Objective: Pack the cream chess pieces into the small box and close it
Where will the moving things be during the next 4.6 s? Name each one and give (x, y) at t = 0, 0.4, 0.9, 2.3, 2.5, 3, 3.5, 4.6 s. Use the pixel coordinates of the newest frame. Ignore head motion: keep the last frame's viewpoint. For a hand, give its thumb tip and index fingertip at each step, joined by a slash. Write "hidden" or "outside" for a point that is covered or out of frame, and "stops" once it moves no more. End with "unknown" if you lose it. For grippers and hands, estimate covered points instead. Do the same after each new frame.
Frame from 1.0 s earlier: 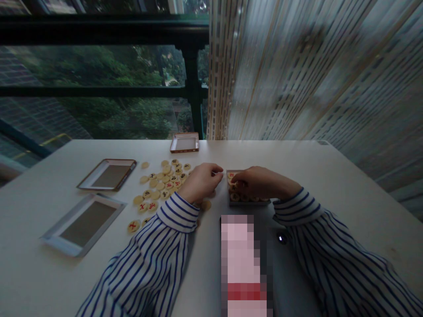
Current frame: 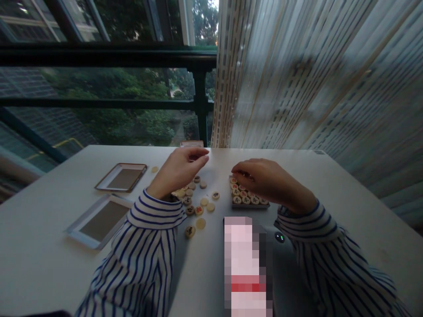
left hand: (211, 157)/(211, 153) (211, 158)/(211, 154) (193, 156)/(194, 153) (182, 214)/(185, 208) (188, 230)/(190, 218) (192, 238)/(192, 225) stops
right hand: (238, 175)/(235, 177) (246, 172)/(241, 175) (248, 164)/(241, 164) (222, 199)/(219, 200) (214, 212)/(211, 211) (212, 227)/(205, 224) stops

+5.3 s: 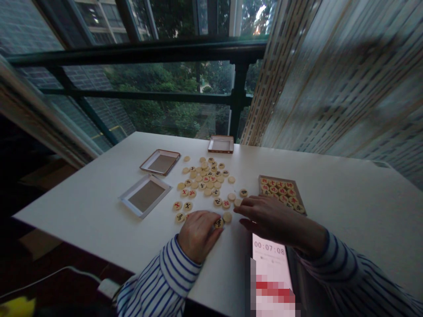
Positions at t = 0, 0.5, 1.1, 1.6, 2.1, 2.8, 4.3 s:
cream chess piece with black character: (219, 223) (222, 221) (236, 204) (255, 190) (275, 171) (290, 159) (288, 167)
left hand: (220, 227)/(221, 218) (223, 225)/(224, 216) (237, 208)/(236, 197) (255, 195)/(253, 183) (277, 176)/(274, 163) (293, 165)/(292, 153) (288, 165)/(285, 164)
right hand: (244, 221)/(236, 215) (251, 217)/(244, 212) (265, 206)/(255, 201) (279, 197)/(269, 193) (296, 180)/(285, 177) (300, 161)/(293, 162) (294, 172)/(286, 165)

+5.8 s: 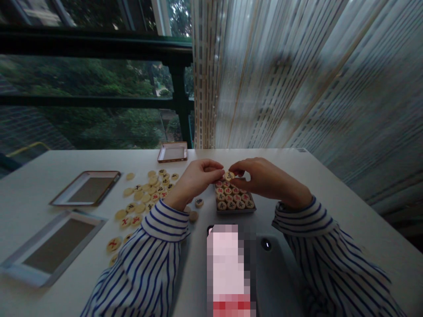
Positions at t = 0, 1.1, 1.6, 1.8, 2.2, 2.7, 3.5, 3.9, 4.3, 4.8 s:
cream chess piece with black character: (229, 176) (228, 191) stops
left hand: (227, 172)/(226, 169) (219, 178)/(218, 179) stops
right hand: (232, 180)/(229, 175) (234, 195)/(238, 195) stops

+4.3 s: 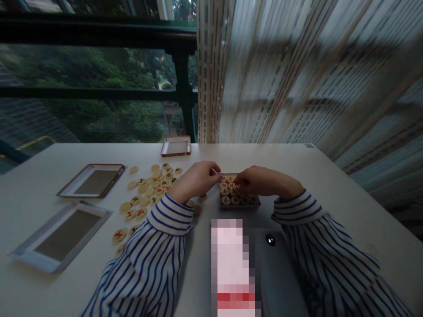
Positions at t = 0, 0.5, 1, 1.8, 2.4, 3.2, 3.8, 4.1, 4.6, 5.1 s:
left hand: (222, 175)/(221, 175) (222, 175)/(221, 175) (222, 174)/(221, 174) (217, 160)/(218, 162) (214, 150)/(214, 148) (187, 168)/(188, 163) (155, 185)/(154, 180) (139, 191)/(139, 186) (125, 209)/(124, 202) (106, 225)/(109, 216)
right hand: (241, 189)/(242, 190) (241, 190)/(242, 192) (242, 190)/(242, 194) (243, 159)/(240, 160) (241, 157)/(236, 157) (233, 159)/(229, 161) (225, 166)/(221, 166) (222, 167)/(219, 167) (220, 171)/(215, 168) (206, 187)/(204, 184)

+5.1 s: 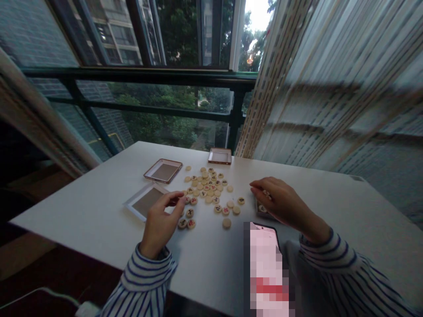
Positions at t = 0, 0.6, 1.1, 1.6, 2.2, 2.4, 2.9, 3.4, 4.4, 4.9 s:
cream chess piece with black character: (182, 224) (182, 224) (182, 224) (182, 224) (183, 223) (183, 222) (181, 221) (187, 217) (211, 207) (229, 199)
left hand: (186, 199)/(184, 195) (178, 209)/(177, 204) (182, 221)/(181, 214) (183, 226)/(182, 217) (183, 226)/(183, 217) (181, 226)/(182, 216) (181, 223)/(179, 212) (188, 222)/(184, 210) (211, 212)/(208, 200) (229, 204)/(227, 193)
right hand: (254, 190)/(251, 188) (240, 185)/(235, 184) (209, 204)/(206, 204) (201, 221)/(199, 219) (202, 222)/(200, 220) (203, 222)/(200, 219) (204, 221)/(200, 218) (204, 218)/(200, 216) (220, 208)/(216, 212) (235, 200)/(231, 204)

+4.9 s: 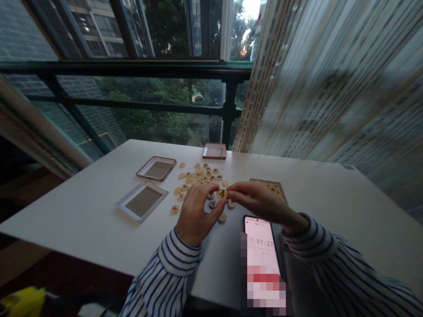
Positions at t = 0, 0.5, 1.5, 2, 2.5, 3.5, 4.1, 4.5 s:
cream chess piece with black character: (222, 194) (241, 184) (264, 176) (266, 175) (270, 176) (268, 171) (268, 172) (269, 175)
left hand: (222, 199)/(219, 188) (245, 189)/(241, 178) (264, 173)/(264, 172) (266, 171)/(266, 174) (270, 173)/(269, 175) (268, 170)/(267, 169) (268, 169)/(267, 170) (267, 172)/(268, 173)
right hand: (228, 194)/(224, 199) (246, 184)/(241, 188) (267, 176)/(263, 181) (270, 175)/(265, 179) (273, 175)/(267, 179) (274, 172)/(267, 170) (269, 176)/(266, 169) (270, 179)/(266, 173)

